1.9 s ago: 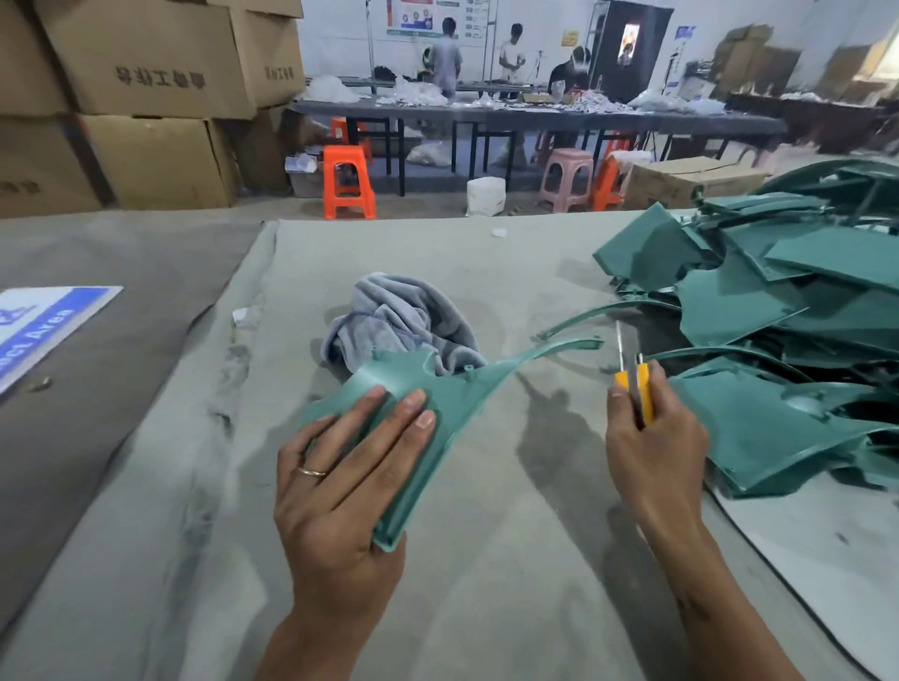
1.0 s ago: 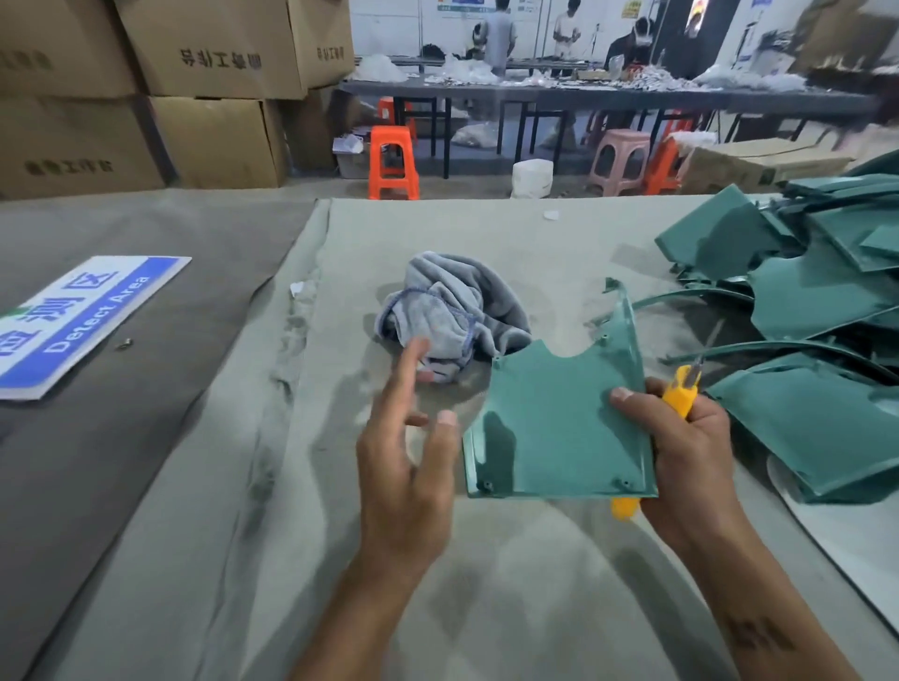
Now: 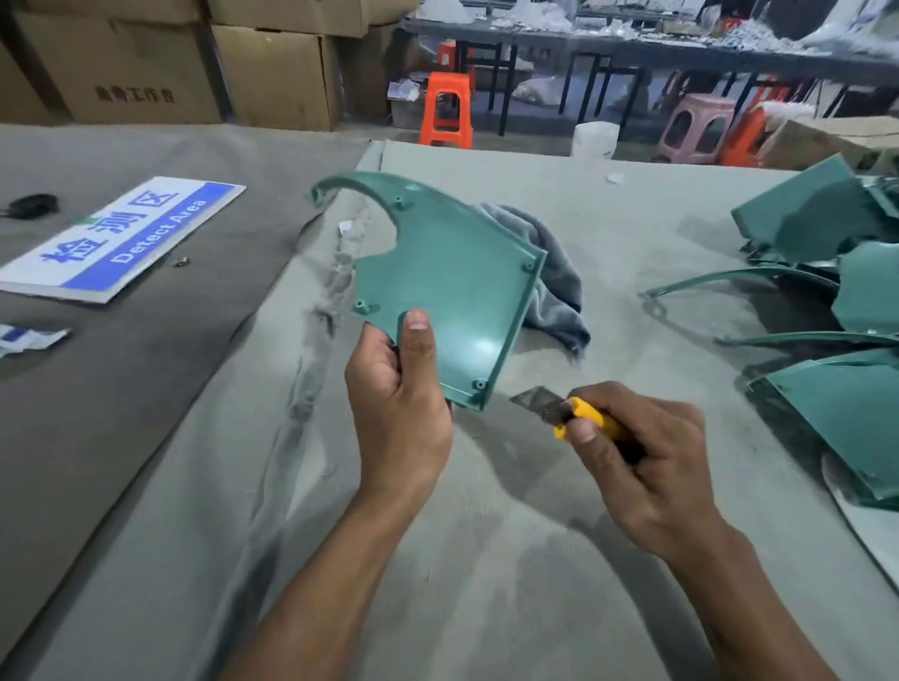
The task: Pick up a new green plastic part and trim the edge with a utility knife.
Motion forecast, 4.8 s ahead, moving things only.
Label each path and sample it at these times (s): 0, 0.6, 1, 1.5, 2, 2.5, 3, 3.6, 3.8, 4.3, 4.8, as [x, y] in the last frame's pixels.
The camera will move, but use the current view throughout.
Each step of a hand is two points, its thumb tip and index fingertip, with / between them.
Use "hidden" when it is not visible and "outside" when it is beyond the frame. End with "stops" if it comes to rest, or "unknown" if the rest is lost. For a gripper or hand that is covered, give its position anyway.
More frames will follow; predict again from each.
green plastic part with curved arm: [449, 281] [451, 302] [464, 310] [474, 312] [499, 323] [502, 316] [508, 332] [603, 336] [583, 329] [421, 305] [388, 306]
yellow utility knife: [590, 418] [578, 385] [602, 376] [614, 384] [618, 397] [666, 354] [673, 398] [723, 448] stops
grey-blue rag: [545, 274] [545, 274] [545, 274] [545, 274] [545, 274] [545, 274] [545, 274] [545, 274] [545, 274] [545, 274] [478, 247]
left hand: [417, 303]/[425, 349] [426, 313]/[444, 315] [428, 317]/[448, 317] [434, 322]/[452, 324] [456, 327]/[473, 319] [459, 329]/[483, 323] [494, 353]/[484, 378] [511, 364]/[493, 322] [559, 394]/[563, 347] [406, 346]/[401, 312] [385, 347]/[350, 310]
right hand: [582, 399]/[566, 416] [571, 378]/[560, 392] [591, 371]/[581, 378] [595, 375]/[583, 372] [601, 385]/[587, 392] [670, 347]/[666, 314] [691, 446]/[694, 414] [613, 361]/[612, 355] [597, 374]/[598, 319] [573, 350]/[587, 300] [438, 269]/[487, 203]

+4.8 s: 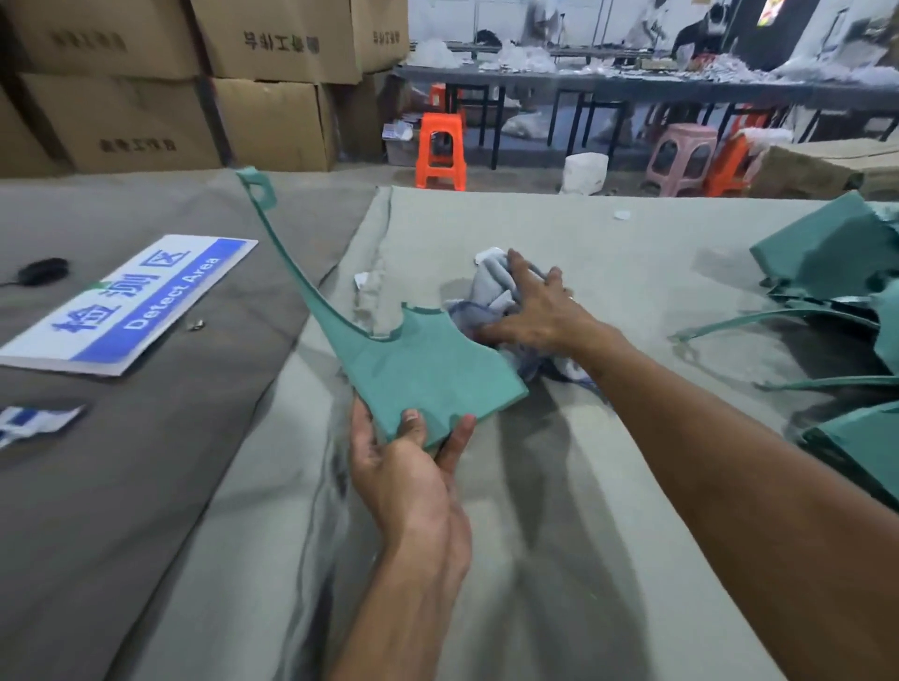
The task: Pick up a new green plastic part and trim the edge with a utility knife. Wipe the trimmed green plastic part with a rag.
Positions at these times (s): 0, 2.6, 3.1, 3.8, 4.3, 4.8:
green plastic part with curved arm: [419, 372] [499, 319] [614, 185] [581, 396] [553, 385] [525, 397]
grey-blue rag: [513, 309] [556, 433] [559, 321] [884, 130] [833, 179] [775, 233]
left hand: [418, 416]/[379, 378] [530, 408]/[532, 383] [545, 456]/[549, 408] [545, 433]/[552, 430] [516, 429]/[520, 433] [486, 411]/[501, 415]
right hand: [465, 327]/[506, 254] [563, 451]/[600, 388] [535, 333]/[601, 247] [787, 147]/[813, 119] unknown

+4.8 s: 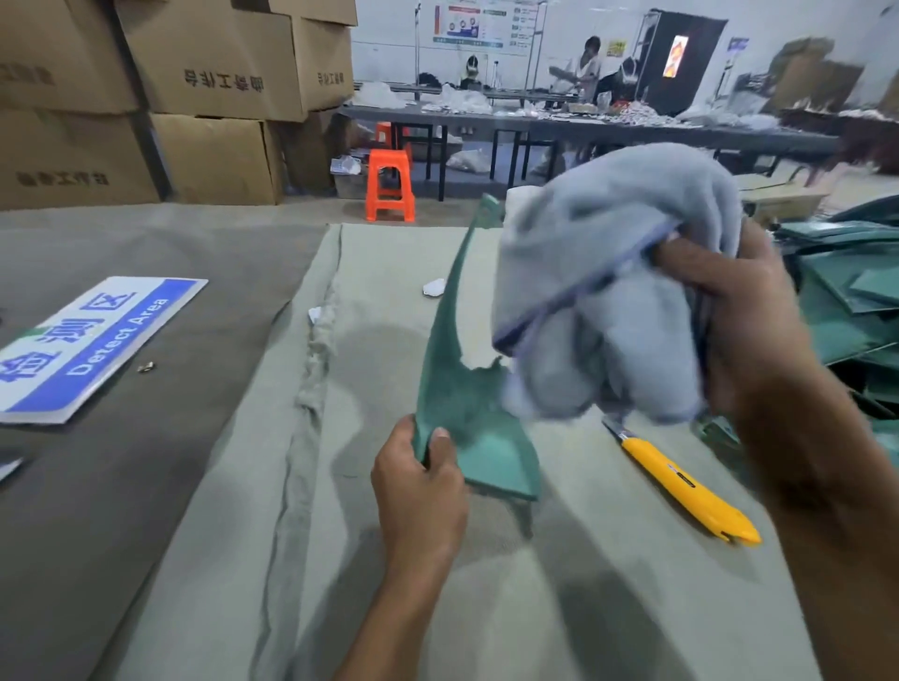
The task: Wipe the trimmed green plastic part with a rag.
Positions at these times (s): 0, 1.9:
green plastic part with curved arm: [471, 414] [415, 389]
grey-blue rag: [615, 281] [614, 216]
left hand: [437, 429]/[450, 432] [399, 417]/[413, 393]
right hand: [643, 242]/[647, 204] [637, 237]/[617, 220]

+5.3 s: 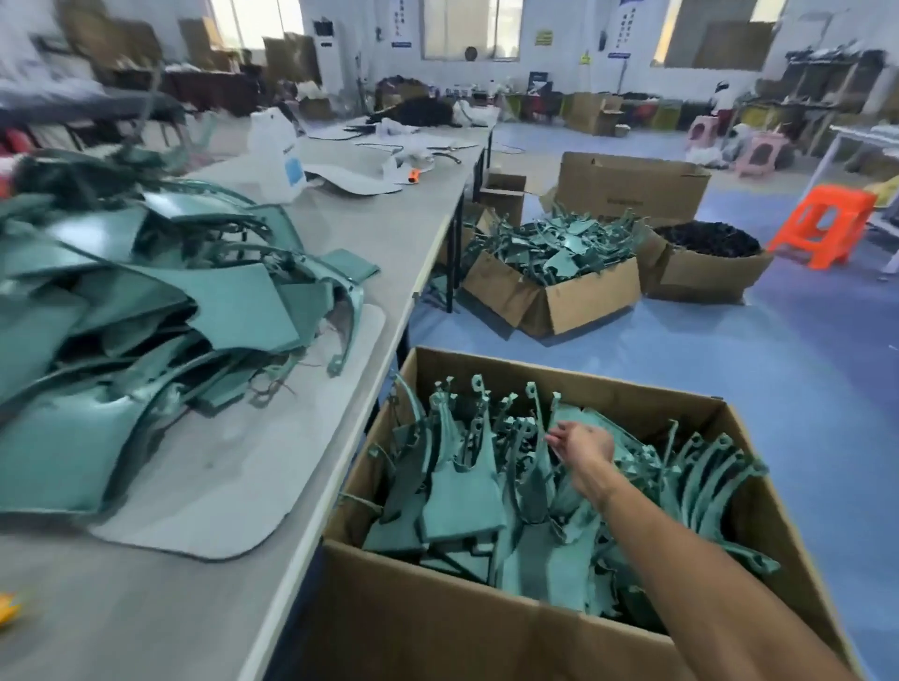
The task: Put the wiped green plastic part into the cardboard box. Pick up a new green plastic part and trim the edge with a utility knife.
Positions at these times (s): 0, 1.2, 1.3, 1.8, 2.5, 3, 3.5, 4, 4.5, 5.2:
yellow utility knife: [6, 609] [6, 609] [6, 609] [6, 609] outside outside outside outside outside outside

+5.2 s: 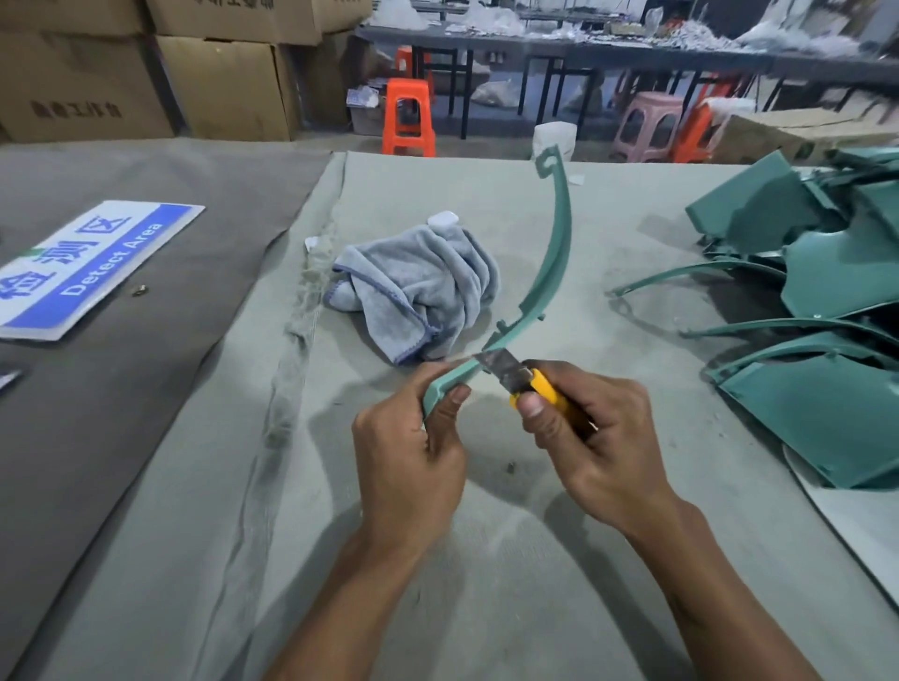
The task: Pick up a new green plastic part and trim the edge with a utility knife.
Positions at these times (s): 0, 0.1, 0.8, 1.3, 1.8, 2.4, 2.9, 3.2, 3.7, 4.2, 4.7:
green plastic part with curved arm: [478, 361] [466, 361] [445, 384] [438, 392] [432, 406] [462, 397] [493, 386] [560, 381] [501, 362] [532, 403] [531, 407]
yellow utility knife: [541, 390] [582, 381] [619, 361] [668, 341] [713, 340] [706, 338] [613, 410] [648, 396] [625, 354] [652, 358] [666, 362]
left hand: [455, 371]/[464, 360] [439, 371]/[445, 373] [430, 383]/[387, 365] [407, 387]/[372, 367] [404, 390]/[373, 359] [430, 389]/[421, 358] [491, 399]/[420, 307] [536, 499]/[556, 362] [486, 390]/[497, 368] [508, 426]/[521, 393] [505, 429]/[521, 398]
right hand: [532, 380]/[519, 387] [577, 343]/[560, 368] [608, 350]/[585, 344] [659, 330]/[636, 351] [704, 326]/[680, 362] [696, 322]/[667, 345] [542, 375]/[554, 354] [587, 350]/[609, 361] [606, 341]/[597, 327] [634, 346]/[622, 356] [650, 348]/[639, 358]

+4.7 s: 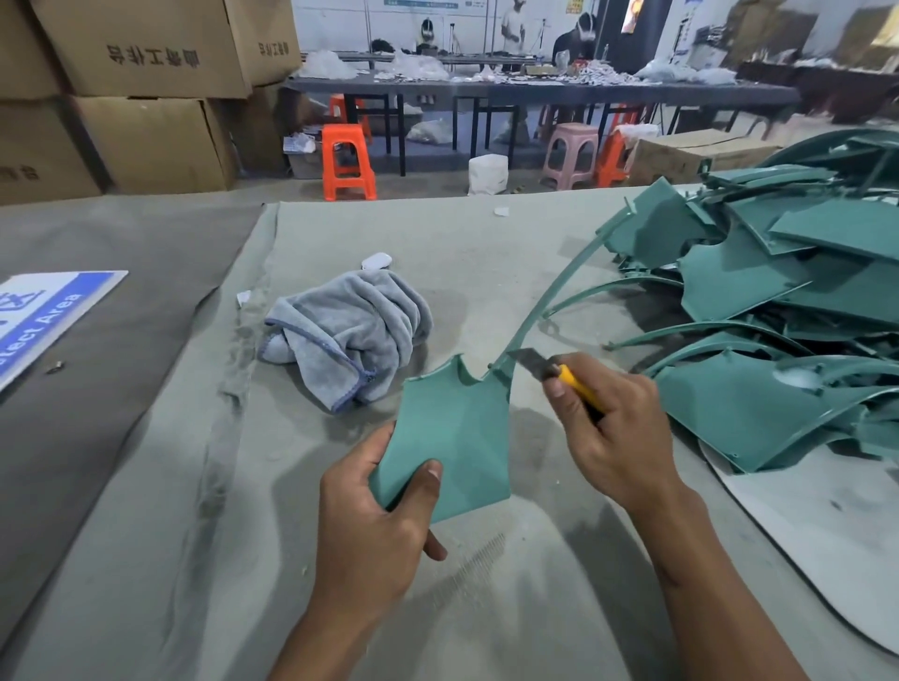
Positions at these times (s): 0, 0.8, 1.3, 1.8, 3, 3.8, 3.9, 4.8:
green plastic part with curved arm: [454, 440] [461, 453] [471, 479] [465, 470] [461, 566] [483, 579] [482, 582] [492, 585]
yellow utility knife: [567, 382] [628, 354] [631, 371] [654, 357] [486, 427] [509, 395] [510, 397] [521, 390]
left hand: [432, 464]/[442, 433] [440, 474]/[447, 435] [440, 490]/[458, 459] [448, 482]/[452, 455] [446, 461]/[454, 495] [424, 445]/[466, 495] [430, 446]/[466, 505] [438, 451]/[468, 509]
right hand: [557, 369]/[553, 379] [614, 339]/[614, 340] [613, 358]/[618, 369] [644, 345]/[648, 348] [477, 378]/[467, 413] [492, 385]/[497, 375] [490, 385]/[497, 376] [502, 378]/[505, 371]

